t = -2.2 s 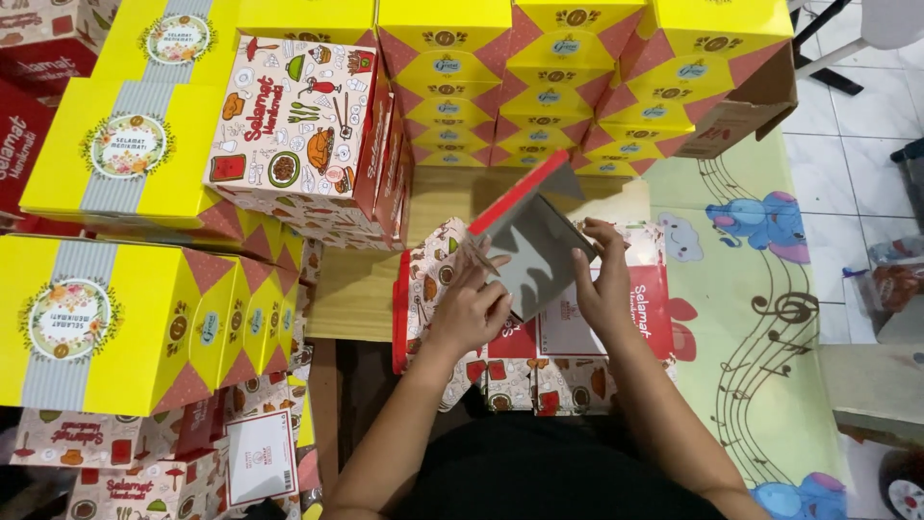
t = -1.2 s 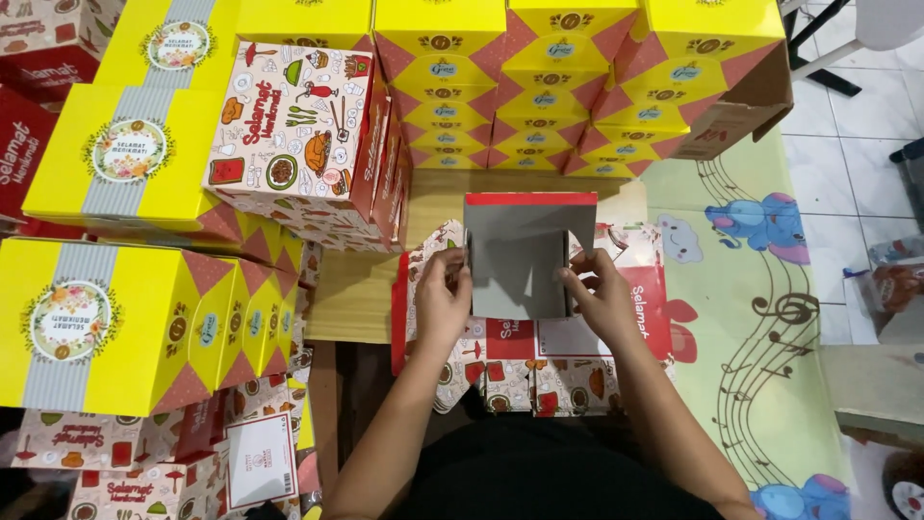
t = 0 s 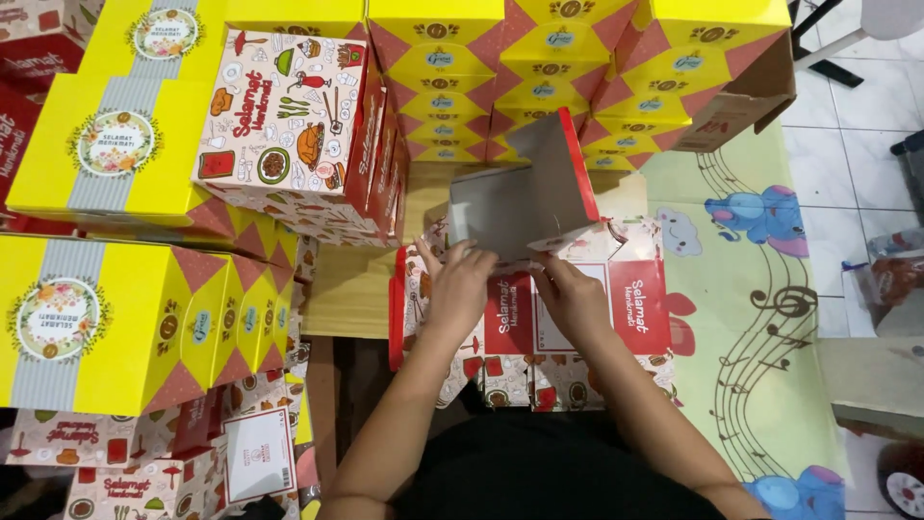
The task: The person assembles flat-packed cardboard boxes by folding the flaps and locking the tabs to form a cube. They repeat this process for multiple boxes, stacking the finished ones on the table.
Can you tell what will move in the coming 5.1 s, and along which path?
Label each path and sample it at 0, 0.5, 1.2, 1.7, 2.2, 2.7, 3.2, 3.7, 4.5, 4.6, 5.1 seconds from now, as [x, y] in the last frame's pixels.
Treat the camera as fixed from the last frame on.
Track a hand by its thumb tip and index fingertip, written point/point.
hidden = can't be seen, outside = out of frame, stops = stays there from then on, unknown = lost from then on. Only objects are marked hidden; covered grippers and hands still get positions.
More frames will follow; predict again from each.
small red and white food-print box: [517, 205] [507, 206] [510, 208] [524, 286] [521, 277] [533, 288] [524, 270] [518, 268] [511, 266] [510, 266] [511, 257]
left hand: [481, 276]/[494, 268] [480, 281]/[491, 271] [526, 285]/[522, 274] [483, 267]/[454, 217] [498, 279]/[447, 208] [470, 284]/[485, 238] [458, 293]/[476, 245] [464, 317]/[457, 237] [451, 307]/[459, 240] [457, 307]/[465, 239] [451, 305]/[469, 239]
right hand: [538, 270]/[534, 260] [534, 266]/[531, 267] [531, 270]/[542, 272] [572, 272]/[571, 236] [559, 278]/[586, 220] [602, 255]/[603, 218] [583, 282]/[576, 253] [573, 296]/[563, 260] [556, 297]/[552, 256] [553, 298]/[552, 255] [553, 290]/[553, 247]

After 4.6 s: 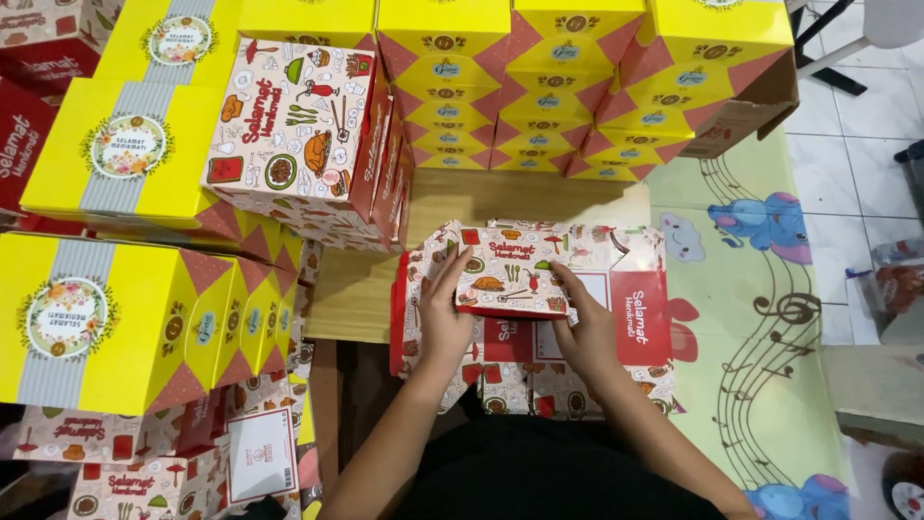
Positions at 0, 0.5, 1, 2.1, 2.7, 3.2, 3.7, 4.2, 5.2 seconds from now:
small red and white food-print box: [513, 274] [514, 266] [510, 257] [516, 262] [513, 260] [510, 261] [511, 261] [512, 260] [510, 297]
left hand: [459, 314]/[469, 247] [454, 312]/[472, 247] [459, 297]/[475, 247] [466, 304]/[470, 288] [465, 299]/[472, 285] [462, 297]/[469, 281] [465, 299]/[472, 284] [458, 299]/[471, 288] [512, 351]/[459, 278]
right hand: [555, 307]/[554, 265] [555, 299]/[556, 256] [564, 283]/[556, 247] [557, 302]/[556, 293] [556, 302]/[555, 295] [561, 301]/[554, 299] [557, 300]/[554, 295] [557, 300]/[556, 295] [565, 304]/[568, 280]

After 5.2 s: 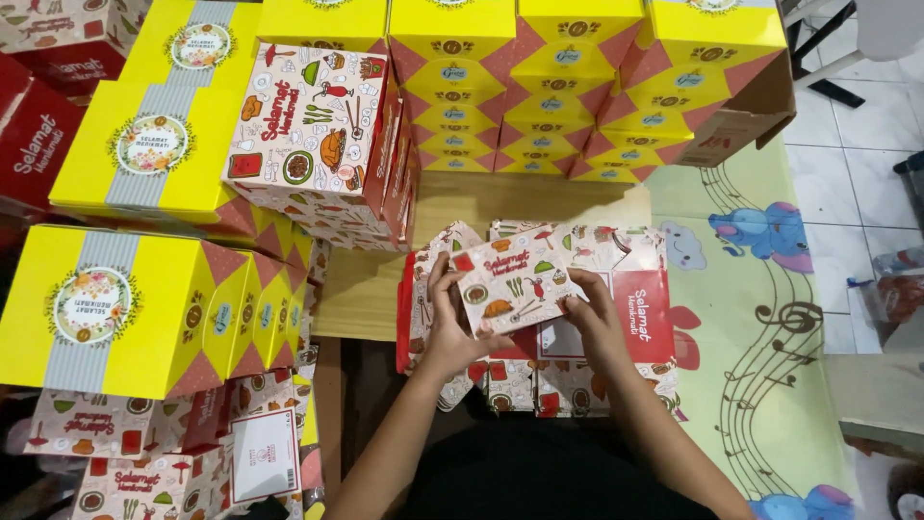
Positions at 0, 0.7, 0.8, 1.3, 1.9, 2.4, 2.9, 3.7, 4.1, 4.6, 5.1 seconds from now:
small red and white food-print box: [515, 282] [480, 293] [500, 285] [463, 228] [465, 240] [465, 240] [465, 240] [465, 240] [454, 240] [456, 202] [450, 196]
flat food-print box blank: hidden hidden hidden [541, 318] [540, 316] [539, 317] [538, 316] [526, 340] stops
pile of flat food-print box blanks: [539, 344] [539, 344] [539, 344] [539, 344] [535, 325] [542, 335] [540, 339] [527, 360] [522, 347] stops
left hand: [516, 347]/[463, 276] [495, 384]/[425, 319] [501, 379]/[454, 300] [504, 282]/[450, 259] [463, 328]/[409, 286] [426, 344]/[383, 318] [408, 344]/[380, 337] [407, 384]/[354, 354] [451, 291]/[475, 245] [500, 249]/[476, 213] [485, 244]/[477, 211]
right hand: [567, 301]/[570, 278] [587, 292]/[575, 269] [593, 285]/[576, 266] [550, 284]/[552, 262] [631, 323]/[670, 292] [644, 356]/[673, 327] [646, 358]/[677, 329] [638, 363]/[666, 325] [531, 342]/[529, 304] [525, 339]/[521, 307] [526, 338]/[522, 307]

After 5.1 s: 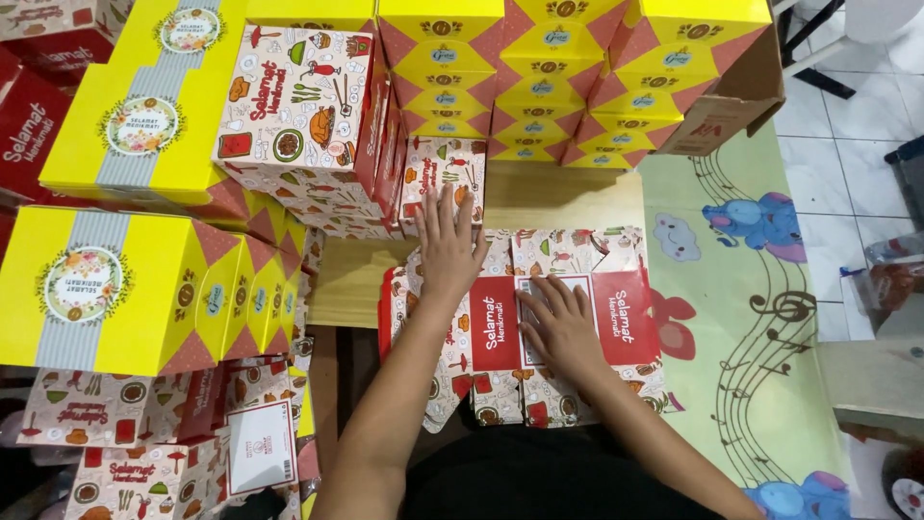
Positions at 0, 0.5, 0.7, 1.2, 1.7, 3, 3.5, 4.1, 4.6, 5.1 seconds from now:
stack of yellow boxes: [152, 290] [152, 290] [152, 290] [146, 302] [137, 300] [123, 292] [74, 271] [45, 274] [26, 270] [20, 264]
closed red and white food-print box: hidden hidden hidden hidden hidden hidden [252, 301] [239, 303] [226, 303] [222, 303]
left hand: [479, 232]/[471, 198] [437, 231]/[372, 211] [418, 277]/[356, 260] [287, 337]/[195, 380] [132, 376]/[192, 321] [110, 367]/[189, 304] [209, 316]/[38, 366] [170, 326]/[18, 339] [152, 312]/outside [146, 302]/outside
right hand: [520, 324]/[517, 294] [499, 295]/[493, 263] [514, 300]/[507, 269] [525, 317]/[516, 293] [527, 315]/[514, 295] [276, 327]/[272, 269] [236, 329]/[228, 271] [253, 346]/[227, 321] [256, 349]/[229, 323] [264, 351]/[230, 330]

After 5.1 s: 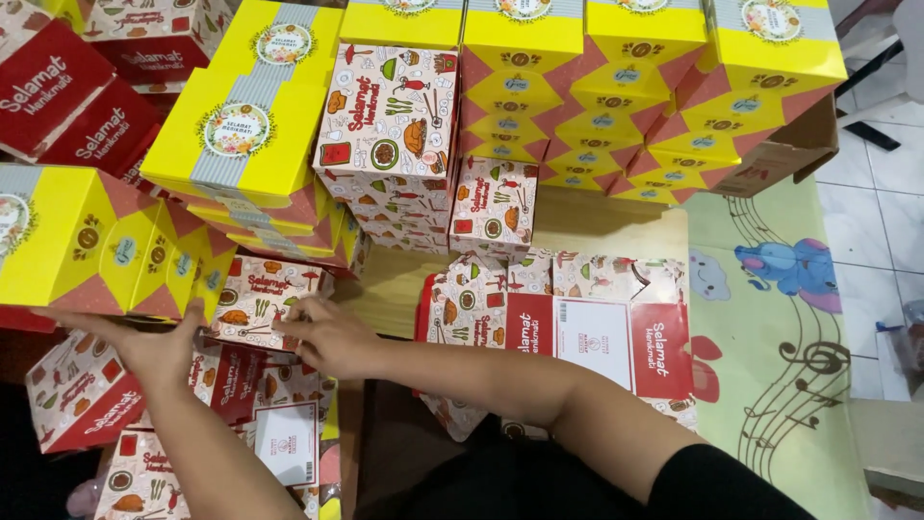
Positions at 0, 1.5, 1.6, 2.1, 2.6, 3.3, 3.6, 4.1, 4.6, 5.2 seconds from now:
flat food-print box blank: [556, 339] [556, 343] [555, 344] [556, 348] [560, 360] [564, 364] [560, 359] [572, 369] [616, 414] [574, 346]
stack of yellow boxes: [90, 248] [139, 262] stops
left hand: [194, 294]/[56, 316] [532, 316]/[508, 273] [523, 295]/[499, 258] [531, 301]/[505, 258] [528, 299]/[512, 268] [505, 346]/[459, 284] [475, 332]/[448, 290] [480, 351]/[495, 337] [463, 473]/[492, 466] [499, 409]/[522, 372]
right hand: [302, 353]/[272, 329] [656, 366]/[680, 354] [652, 365]/[687, 349] [672, 415]/[691, 383] [680, 421]/[697, 389] [659, 397]/[703, 362] [648, 370]/[688, 334] [670, 361]/[703, 326] [821, 395]/[843, 379] [706, 357]/[706, 340]

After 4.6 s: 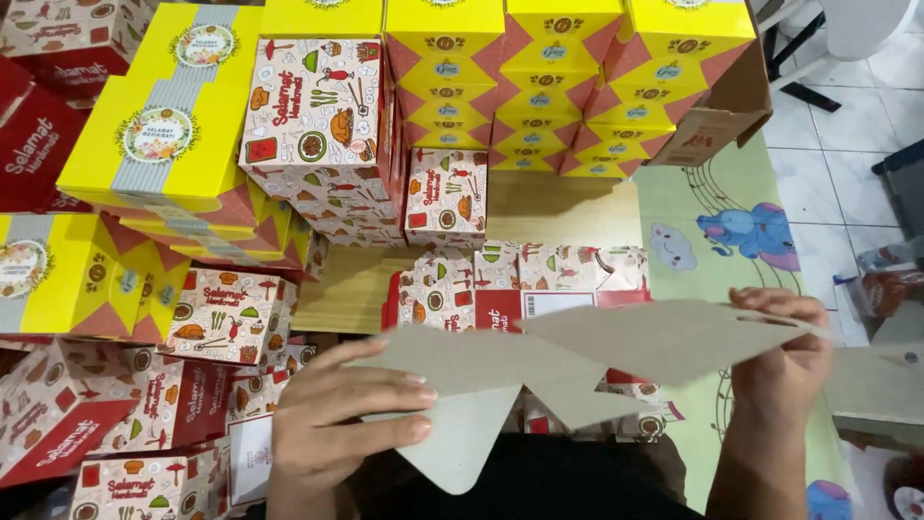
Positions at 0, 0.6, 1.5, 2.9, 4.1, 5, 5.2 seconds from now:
flat food-print box blank: [556, 368] [534, 318] [522, 318] [526, 318] [518, 325] [566, 297] [561, 290]
left hand: [399, 432]/[428, 424] [463, 386]/[483, 348] [565, 340]/[555, 283] [595, 299]/[574, 276] [469, 343]/[450, 295] [563, 303]/[548, 259] [562, 290]/[544, 248]
right hand: [754, 333]/[773, 316] [662, 316]/[663, 301] [568, 309]/[579, 272] [595, 323]/[593, 289] [508, 300]/[518, 264] [565, 280]/[581, 251] [559, 273]/[574, 242]

